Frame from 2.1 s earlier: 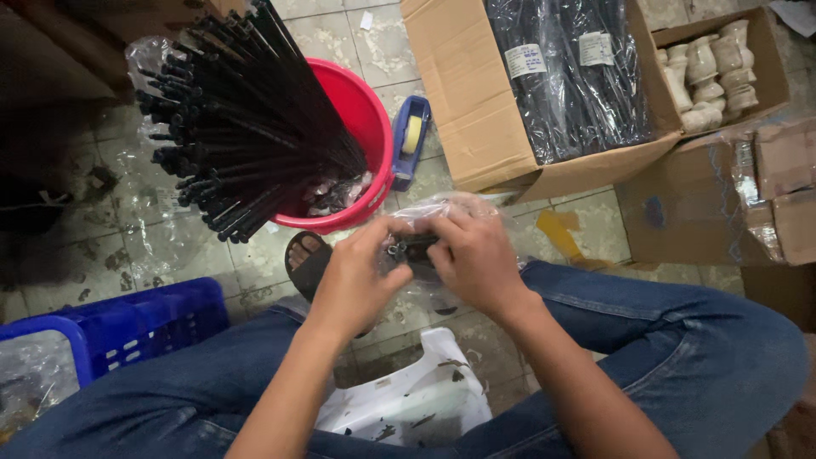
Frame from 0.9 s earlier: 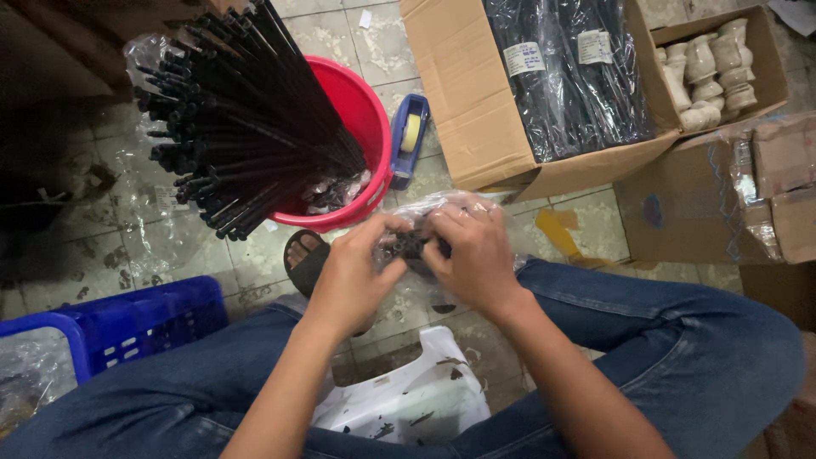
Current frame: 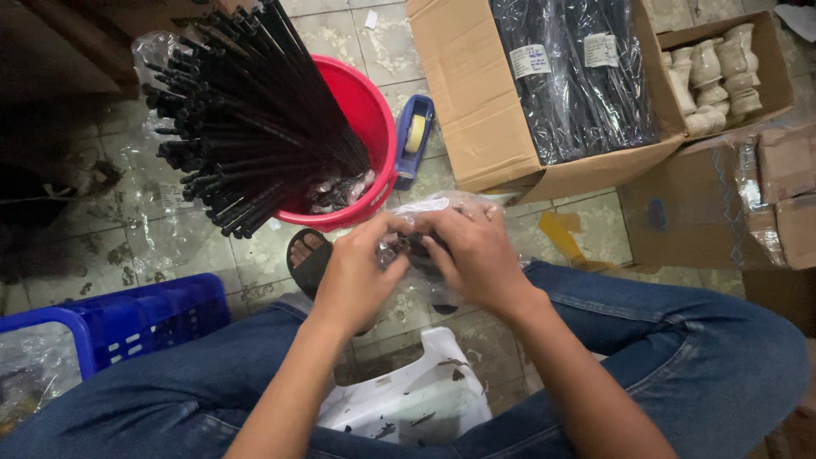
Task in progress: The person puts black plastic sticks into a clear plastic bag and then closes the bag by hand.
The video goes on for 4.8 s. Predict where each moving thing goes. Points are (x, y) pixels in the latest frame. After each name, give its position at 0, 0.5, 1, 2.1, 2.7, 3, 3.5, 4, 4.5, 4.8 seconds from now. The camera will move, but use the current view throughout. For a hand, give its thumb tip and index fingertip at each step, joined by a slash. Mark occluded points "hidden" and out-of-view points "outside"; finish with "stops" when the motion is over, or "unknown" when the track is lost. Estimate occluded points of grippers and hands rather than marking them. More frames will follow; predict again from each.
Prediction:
clear plastic bag of black sticks: (412, 246) (409, 243) (414, 245) (413, 292) (442, 294) (457, 270) (474, 274) (459, 261) (422, 255) (422, 252)
small clear packet of black parts: (342, 191) (342, 191) (342, 191) (342, 191) (342, 191) (342, 191) (384, 203) (496, 235) (475, 247) (480, 244)
left hand: (405, 259)/(412, 234) (405, 266)/(412, 229) (395, 262)/(411, 239) (325, 309)/(298, 224) (438, 289)/(439, 261) (436, 291)/(425, 233) (438, 285)/(434, 246) (422, 278)/(441, 252) (414, 280)/(420, 249) (409, 275)/(419, 245)
right hand: (426, 244)/(422, 231) (414, 253)/(417, 236) (418, 247)/(415, 233) (493, 255)/(478, 254) (454, 267)/(453, 269) (337, 202)/(354, 197) (355, 195)/(363, 178) (515, 257)/(510, 207) (497, 269)/(476, 227) (503, 270)/(469, 228)

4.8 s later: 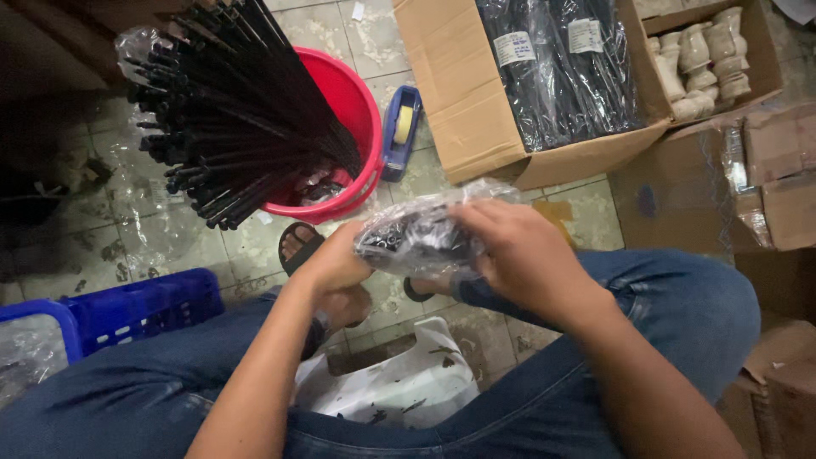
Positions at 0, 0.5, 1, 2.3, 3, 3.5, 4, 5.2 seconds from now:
clear plastic bag of black sticks: (405, 240) (414, 226) (355, 176) (396, 214) (390, 252) (331, 227) (339, 209) (441, 253)
small clear packet of black parts: (459, 229) (498, 202) (515, 271) (473, 285) (468, 296) (474, 267) (528, 276) (496, 274)
left hand: (394, 263)/(404, 234) (387, 254)/(382, 222) (347, 219)/(328, 185) (401, 241)/(395, 233) (394, 272)/(373, 208) unknown
right hand: (484, 255)/(449, 214) (504, 209)/(493, 184) (483, 246)/(486, 196) (452, 256)/(438, 204) (430, 260)/(415, 230) (462, 262)/(460, 184) (542, 223)/(513, 221) (471, 211)/(453, 194)

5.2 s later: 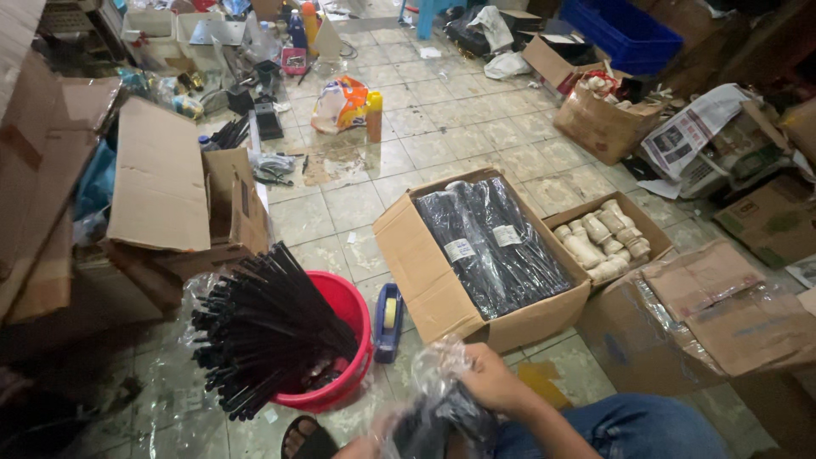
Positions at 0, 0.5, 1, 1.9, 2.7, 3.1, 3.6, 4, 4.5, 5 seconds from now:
clear plastic bag of black sticks: (431, 414) (434, 427) (423, 448) (415, 434) (395, 447) (389, 446) (368, 433) (410, 428) (417, 416) (425, 401)
small clear packet of black parts: (477, 425) (477, 441) outside (453, 399) (413, 428) hidden hidden hidden hidden hidden
left hand: (401, 426)/(410, 404) (427, 435)/(433, 437) outside/(431, 454) (364, 458)/(388, 408) (349, 435)/(371, 388) (324, 423)/(347, 388) (306, 418)/(325, 391) outside/(345, 425) (377, 457)/(392, 375) (392, 440)/(400, 418)
right hand: (443, 369)/(427, 358) (450, 426)/(446, 443) (432, 440)/(432, 452) (452, 412)/(462, 368) (417, 442)/(408, 417) (442, 443)/(406, 421) outside (455, 382)/(468, 384) (461, 358)/(472, 359) (469, 353)/(479, 356)

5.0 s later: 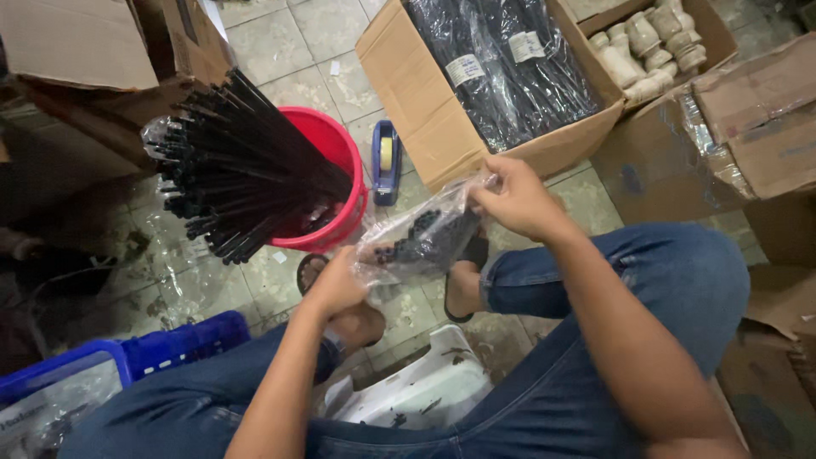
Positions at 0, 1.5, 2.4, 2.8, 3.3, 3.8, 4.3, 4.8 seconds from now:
clear plastic bag of black sticks: (418, 240) (424, 258) (405, 280) (402, 272) (407, 272) (410, 275) (429, 257) (437, 260)
left hand: (386, 276)/(394, 257) (390, 293)/(401, 275) (329, 312)/(356, 286) (308, 297)/(314, 284) (384, 311)/(356, 241) (363, 293)/(375, 300) (461, 353)/(445, 220) (484, 301)/(450, 220)
right hand: (467, 189)/(478, 191) (481, 233)/(475, 229) (453, 245)/(464, 245) (448, 230)/(451, 230) (452, 241)/(445, 236) (452, 235)/(453, 222) (454, 236)/(467, 230) (453, 260)/(459, 251)

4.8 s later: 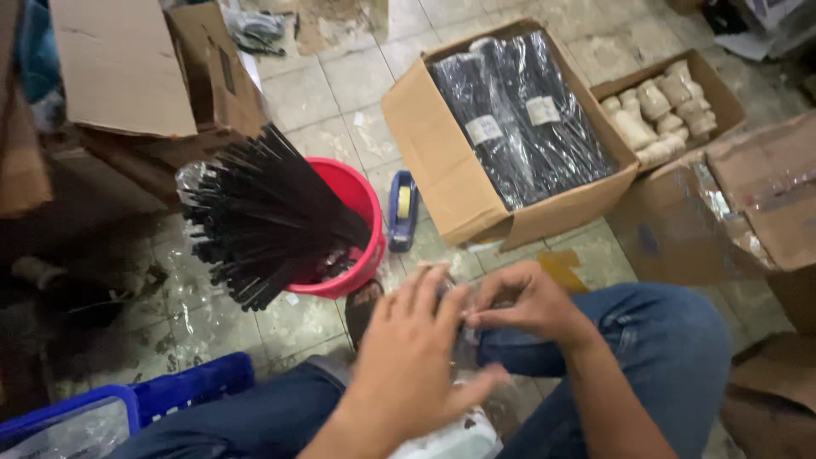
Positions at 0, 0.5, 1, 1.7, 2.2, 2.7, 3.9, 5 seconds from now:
clear plastic bag of black sticks: (456, 325) (464, 331) (466, 323) (439, 313) (437, 314) (433, 307) (434, 311) (421, 316)
left hand: (505, 374)/(472, 288) (459, 343)/(466, 297) (461, 346)/(461, 319) (422, 311)/(451, 294) (421, 309)/(443, 302) (432, 338)/(435, 317) (432, 307)/(411, 297) unknown
right hand: (472, 325)/(478, 315) (484, 302)/(479, 300) (479, 296)/(483, 296) (450, 294)/(438, 274) (448, 288)/(444, 297) (446, 287)/(442, 298) (443, 296)/(440, 308) (444, 299)/(439, 302)

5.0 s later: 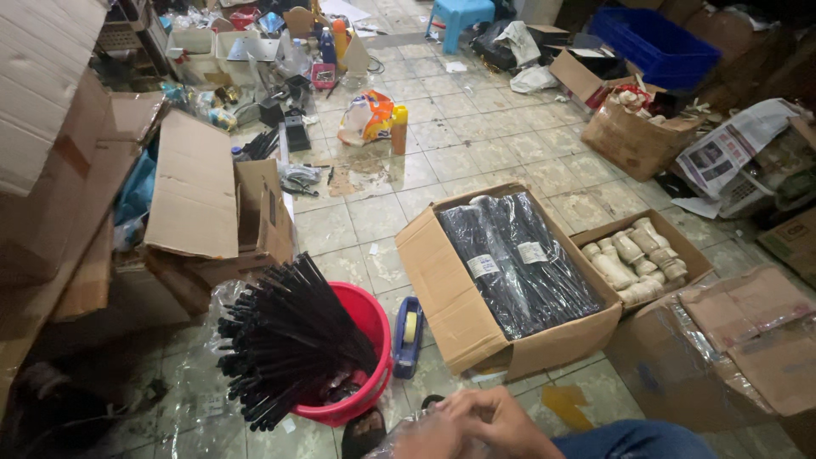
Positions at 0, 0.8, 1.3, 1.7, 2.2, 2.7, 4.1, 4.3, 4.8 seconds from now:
clear plastic bag of black sticks: (427, 436) (414, 445) (436, 425) (442, 427) (443, 424) (451, 427) (440, 433) (441, 434) (446, 429)
right hand: (450, 419)/(445, 422) (449, 417)/(447, 422) (454, 418)/(447, 412) (456, 421)/(452, 394) (462, 392)/(457, 381) (465, 388)/(468, 398) (454, 403)/(449, 411) (449, 407)/(442, 411) (460, 407)/(455, 408)

